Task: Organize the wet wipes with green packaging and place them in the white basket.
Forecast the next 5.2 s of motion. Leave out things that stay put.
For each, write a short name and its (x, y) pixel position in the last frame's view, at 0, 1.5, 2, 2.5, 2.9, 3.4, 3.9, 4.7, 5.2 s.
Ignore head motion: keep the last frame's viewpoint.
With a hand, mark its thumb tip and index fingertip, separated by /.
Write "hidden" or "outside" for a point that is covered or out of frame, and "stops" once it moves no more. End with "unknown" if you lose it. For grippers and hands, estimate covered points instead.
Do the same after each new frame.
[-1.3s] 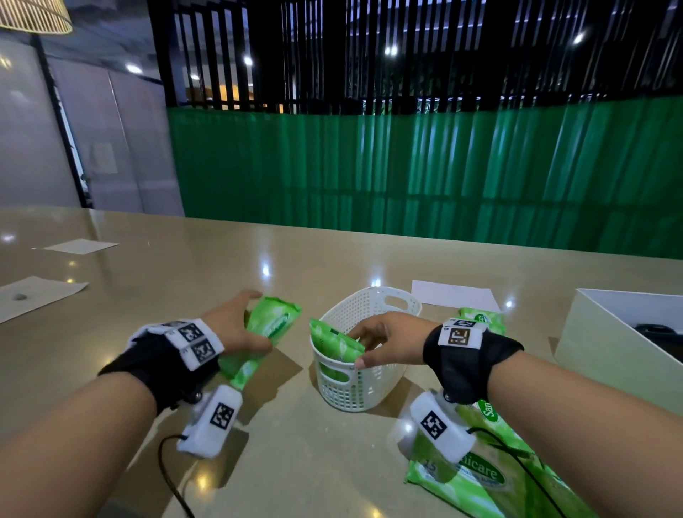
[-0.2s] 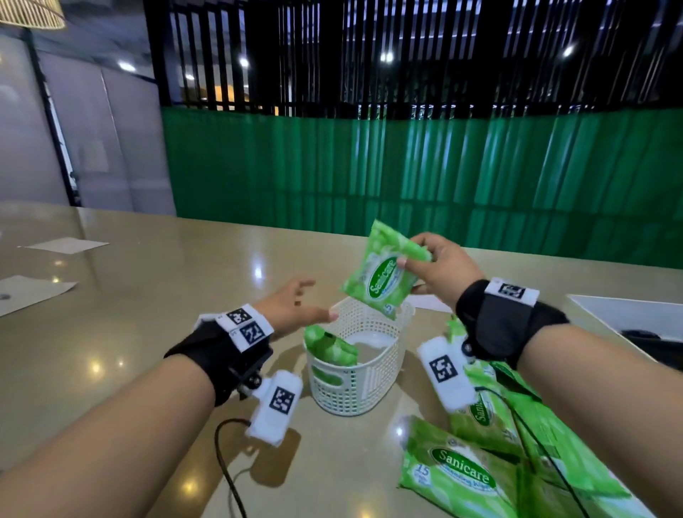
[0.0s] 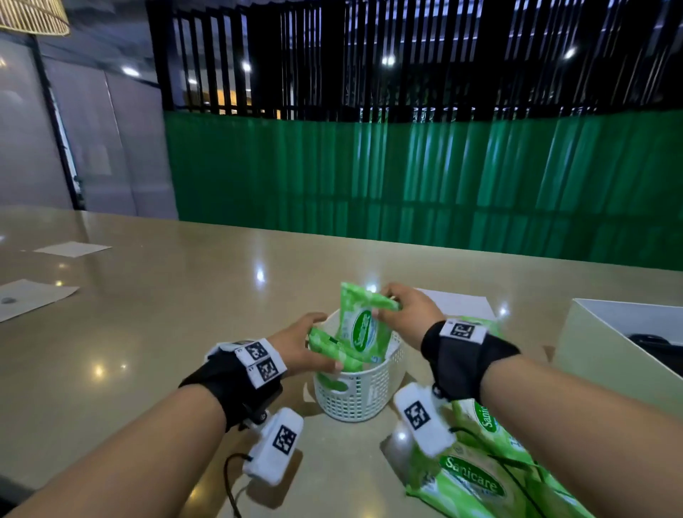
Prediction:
green wet wipes pack: (332, 355) (340, 351) (349, 371) (344, 400) (346, 396) (353, 387) (347, 384) (339, 394) (330, 396)
green wet wipes pack: (470, 481) (470, 481) (470, 481) (470, 481) (470, 481) (470, 481) (471, 499) (480, 364) (451, 328)
left hand: (340, 367)/(325, 315) (349, 359)/(332, 294) (393, 378)/(363, 369) (405, 387)/(381, 376) (394, 410)/(367, 394) (365, 420)/(367, 388) (356, 412)/(358, 376) (372, 375)/(356, 377) (349, 370)/(348, 337)
right hand: (371, 307)/(379, 305) (367, 375)/(363, 327) (383, 380)/(389, 359) (391, 392)/(391, 378) (392, 395)/(396, 382) (447, 446)/(442, 419) outside/(416, 438) (495, 365)/(471, 296) (470, 329)/(464, 288)

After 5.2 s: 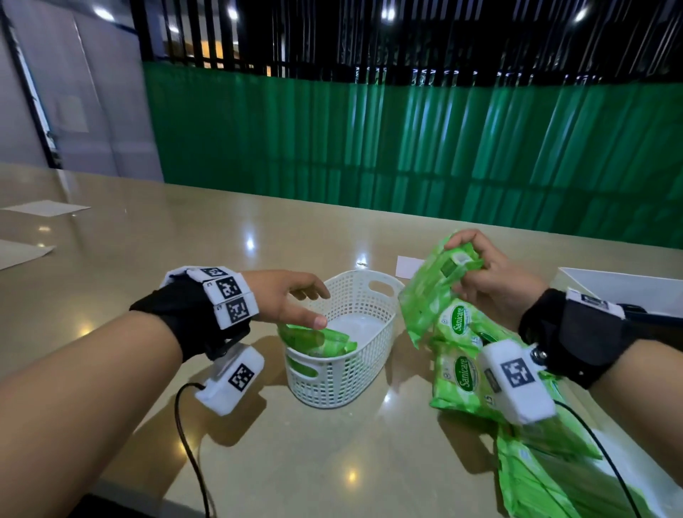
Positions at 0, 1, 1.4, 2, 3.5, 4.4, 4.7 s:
green wet wipes pack: hidden (343, 340) (340, 326) (346, 332) (340, 342) stops
green wet wipes pack: (435, 288) (370, 310) (378, 318) (367, 326) (362, 332) stops
green wet wipes pack: (461, 378) (461, 378) (461, 378) (461, 378) (461, 378) (457, 372) (459, 353)
left hand: (329, 329)/(332, 299) (329, 355)/(346, 342) (325, 339)/(342, 324) (345, 351)/(348, 317) (349, 315)/(353, 306) (340, 308)/(352, 306) (338, 308)/(351, 307)
right hand: (455, 293)/(451, 250) (376, 318)/(369, 290) (382, 324)/(376, 295) (347, 315)/(354, 310) (459, 346)/(471, 344) (464, 415)/(458, 375) (438, 368)/(431, 329)

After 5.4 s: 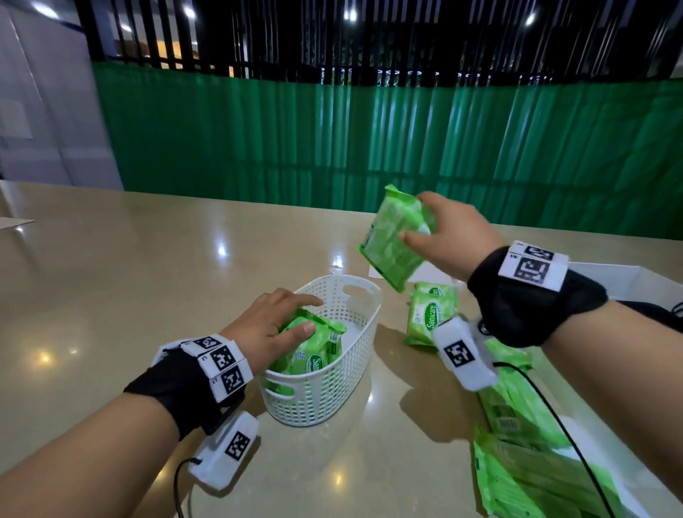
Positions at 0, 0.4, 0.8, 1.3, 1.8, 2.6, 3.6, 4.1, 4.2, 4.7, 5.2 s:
green wet wipes pack: (309, 350) (305, 359) (330, 371) (345, 388) (356, 387) (356, 387) (356, 387) (356, 387) (356, 387) (356, 387) hidden
green wet wipes pack: (395, 237) (323, 329) (359, 334) (368, 346) (383, 347) (383, 347) (383, 347) hidden hidden hidden hidden
green wet wipes pack: (542, 481) (542, 481) (542, 481) (542, 481) (542, 481) (524, 487) (379, 304) (378, 340) (379, 342) (373, 347) (372, 354)
light blue face mask: outside outside outside outside outside outside outside outside outside outside (611, 481)
left hand: (318, 328)/(326, 304) (322, 330)/(312, 290) (330, 321)/(317, 307) (375, 352)/(341, 308) (405, 384)/(391, 325) (379, 322)/(373, 336) (394, 377)/(382, 336) (395, 363)/(385, 326) (396, 362)/(388, 323) (394, 355)/(385, 336) (445, 348)/(434, 292)
right hand: (400, 231)/(414, 192) (315, 318)/(327, 320) (355, 359)/(368, 303) (368, 396)/(371, 327) (498, 436)/(489, 404) outside/(467, 423) (386, 276)/(401, 282) (494, 353)/(501, 363) (535, 422)/(563, 432) (541, 488)/(564, 488) (541, 396)/(561, 397)

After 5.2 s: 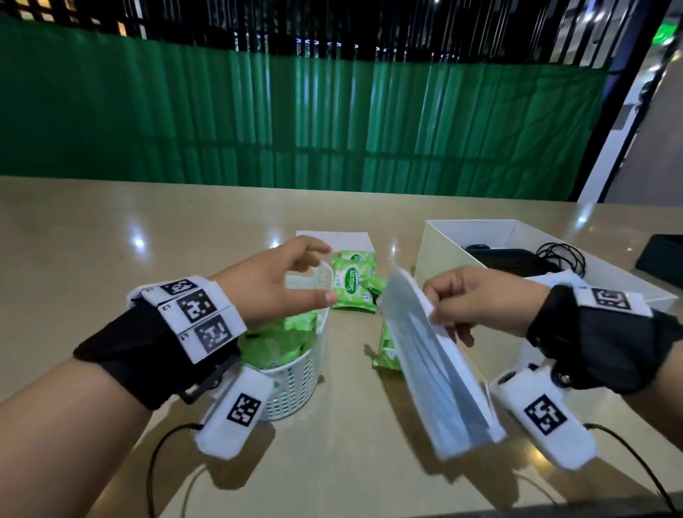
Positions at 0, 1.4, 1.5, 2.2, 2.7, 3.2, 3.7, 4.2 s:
green wet wipes pack: (390, 347) (390, 347) (390, 347) (390, 347) (394, 341) (391, 327) (310, 239) (296, 282)
light blue face mask: (438, 363) (575, 277) (545, 272) stops
left hand: (343, 295)/(335, 248) (359, 330)/(351, 301) (359, 331)/(351, 302) (294, 296)/(296, 277) (275, 312)/(284, 304) (274, 310)/(283, 302) (282, 315)/(284, 309) (277, 312)/(281, 300)
right hand: (424, 325)/(438, 322) (587, 285)/(595, 264) (580, 287)/(602, 253) (405, 317)/(398, 302) (387, 382)/(374, 337) (387, 340)/(382, 336) (330, 244)/(302, 218) (289, 279)/(290, 260)

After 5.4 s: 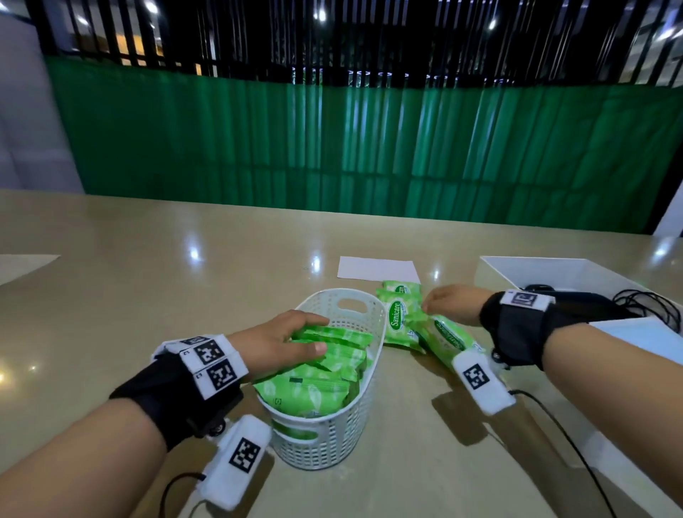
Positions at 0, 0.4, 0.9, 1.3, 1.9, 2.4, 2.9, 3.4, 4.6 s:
green wet wipes pack: (448, 340) (431, 329) (433, 308) (383, 260) (345, 318) stops
green wet wipes pack: (398, 319) (398, 319) (398, 319) (398, 319) (398, 319) (395, 323) (390, 336) (406, 345) (434, 356)
right hand: (422, 308)/(425, 309) (433, 372)/(450, 329) (451, 309)/(448, 314) (395, 259)/(403, 255) (344, 303)/(348, 315) (397, 336)/(390, 310) (379, 365)/(381, 312) (407, 374)/(411, 344) (429, 351)/(429, 339)

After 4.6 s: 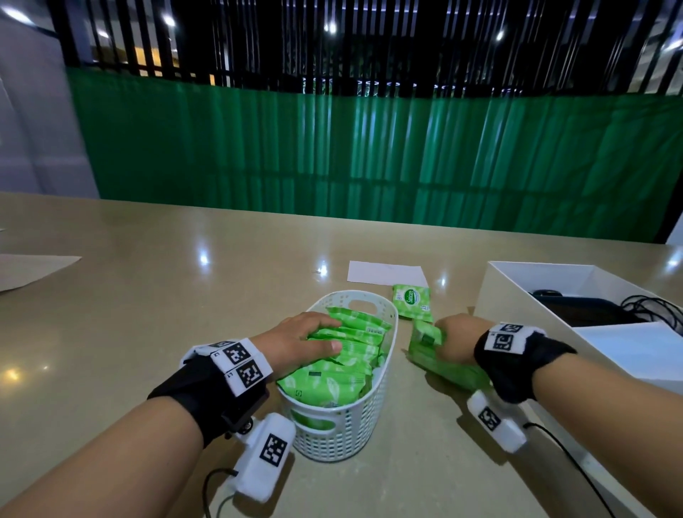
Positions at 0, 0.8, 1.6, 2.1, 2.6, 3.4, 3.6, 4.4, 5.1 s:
green wet wipes pack: (443, 356) (354, 302) (355, 304) (360, 308) stops
green wet wipes pack: (412, 301) (412, 301) (410, 302) (410, 302) (408, 295) (410, 328) (415, 333) (388, 289) (367, 303)
left hand: (342, 347)/(343, 323) (342, 346)/(342, 324) (341, 341)/(330, 294) (331, 336)/(338, 301) (331, 337)/(338, 303) (332, 339)/(340, 305) (332, 338)/(339, 305) (337, 339)/(335, 306) (329, 339)/(338, 306)
right hand: (437, 351)/(438, 340) (350, 300)/(365, 300) (364, 296)/(362, 297) (408, 287)/(415, 287) (406, 328)/(391, 302) (401, 362)/(404, 348) (421, 359)/(419, 344) (376, 269)/(381, 247) (378, 302)/(375, 286)

